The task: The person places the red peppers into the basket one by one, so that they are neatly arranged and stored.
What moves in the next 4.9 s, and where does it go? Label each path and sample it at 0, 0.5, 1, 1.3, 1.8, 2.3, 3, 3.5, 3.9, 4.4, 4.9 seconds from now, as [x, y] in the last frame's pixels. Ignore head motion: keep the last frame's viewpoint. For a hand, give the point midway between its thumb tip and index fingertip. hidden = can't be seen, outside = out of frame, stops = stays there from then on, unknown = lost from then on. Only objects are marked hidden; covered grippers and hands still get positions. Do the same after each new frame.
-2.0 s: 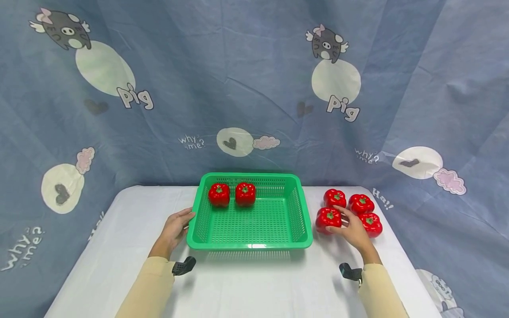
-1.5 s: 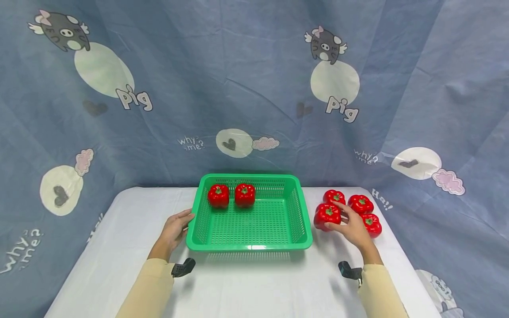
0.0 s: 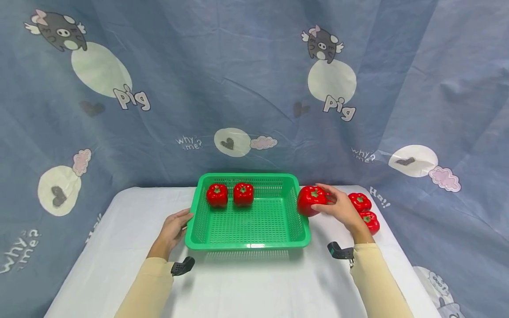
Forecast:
red bell pepper: [312, 201] [302, 199] [292, 197] [288, 197] [281, 195] [275, 196] [270, 195] stops
right hand: [306, 194] [296, 192] [287, 191] [282, 192] [274, 190] [267, 189] [263, 189] [263, 191] [264, 190] [266, 189] [280, 184]

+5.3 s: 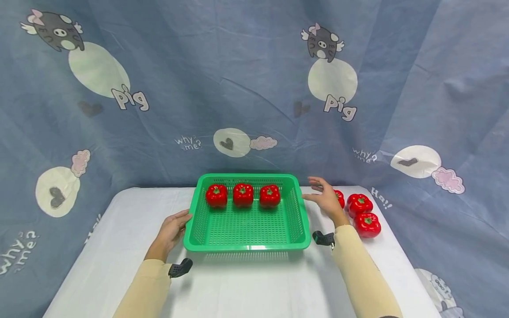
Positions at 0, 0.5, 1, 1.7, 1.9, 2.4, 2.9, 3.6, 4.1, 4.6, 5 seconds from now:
red bell pepper: [367, 225] [367, 225] [367, 225] [367, 225] [367, 225] [368, 227] [368, 229] [358, 229] [347, 227] [338, 223] [334, 216]
right hand: [298, 187] [320, 190] [339, 196] [355, 210] [356, 214] [355, 219] [355, 223] [350, 224] [339, 222] [330, 217] [327, 210]

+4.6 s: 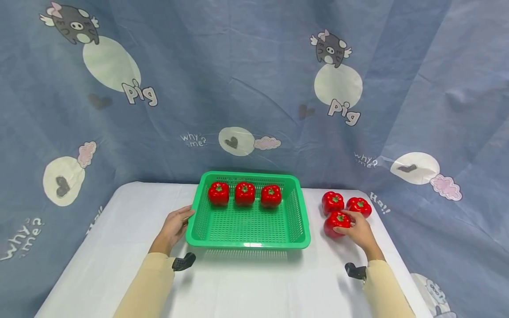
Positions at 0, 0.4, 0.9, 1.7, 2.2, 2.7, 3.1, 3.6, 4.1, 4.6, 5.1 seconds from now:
red bell pepper: [337, 224] [334, 218] [331, 208] [320, 200] [308, 196] [297, 195] [285, 196] [272, 197] [262, 199] [251, 201] [241, 203]
right hand: [330, 219] [327, 212] [324, 203] [312, 194] [300, 191] [289, 190] [277, 190] [265, 192] [254, 194] [242, 195] [232, 198]

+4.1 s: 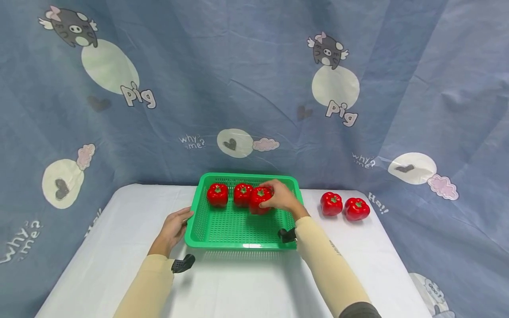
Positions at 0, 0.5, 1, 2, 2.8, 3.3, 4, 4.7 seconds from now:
red bell pepper: [261, 200] [250, 201] [240, 205] [227, 213] [218, 217] [215, 218] stops
right hand: [252, 195] [241, 197] [231, 200] [217, 209] [209, 213] [206, 213] [206, 213] [223, 206]

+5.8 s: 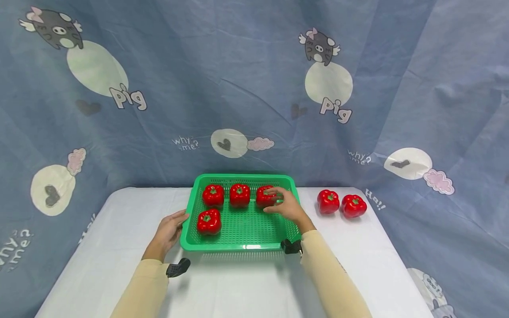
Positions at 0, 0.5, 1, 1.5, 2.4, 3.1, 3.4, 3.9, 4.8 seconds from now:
red bell pepper: [328, 201] [328, 201] [328, 201] [328, 201] [327, 201] [325, 205] [323, 204] [324, 205] [318, 210]
right hand: [258, 200] [276, 195] [292, 194] [306, 193] [314, 196] [312, 199] [311, 201] [313, 201] [308, 205]

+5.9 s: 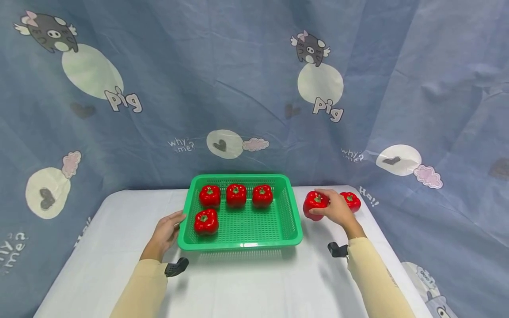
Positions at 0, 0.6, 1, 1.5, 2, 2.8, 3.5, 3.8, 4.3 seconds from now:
red bell pepper: [316, 205] [311, 203] [303, 200] [290, 196] [276, 198] [262, 201] [250, 203] [248, 205] [245, 209]
right hand: [306, 199] [301, 197] [293, 195] [279, 192] [265, 194] [251, 199] [240, 200] [237, 201] [236, 205]

